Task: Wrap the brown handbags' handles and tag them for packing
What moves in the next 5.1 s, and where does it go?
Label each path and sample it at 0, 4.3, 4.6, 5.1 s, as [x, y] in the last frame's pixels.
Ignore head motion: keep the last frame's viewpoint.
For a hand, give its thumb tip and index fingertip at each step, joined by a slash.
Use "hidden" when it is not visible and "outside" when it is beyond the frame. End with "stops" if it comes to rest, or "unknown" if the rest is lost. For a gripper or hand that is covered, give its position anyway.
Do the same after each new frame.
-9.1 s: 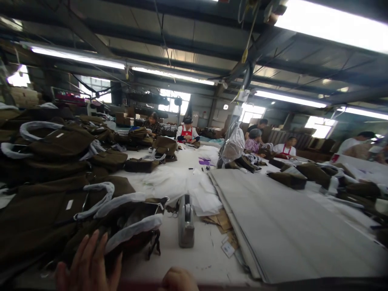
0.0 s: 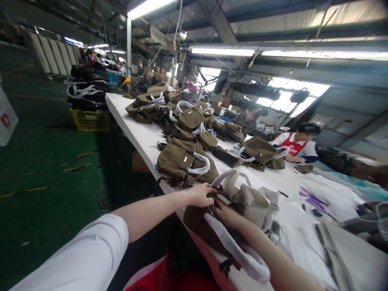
brown handbag with white-wrapped handles: [213, 228] [223, 231] [219, 220] [220, 227]
grey stuffing paper sheet: hidden [250, 208] [274, 211] [244, 206]
left hand: [215, 201]/[219, 192] [241, 216]/[242, 217] [234, 195]/[232, 196] unknown

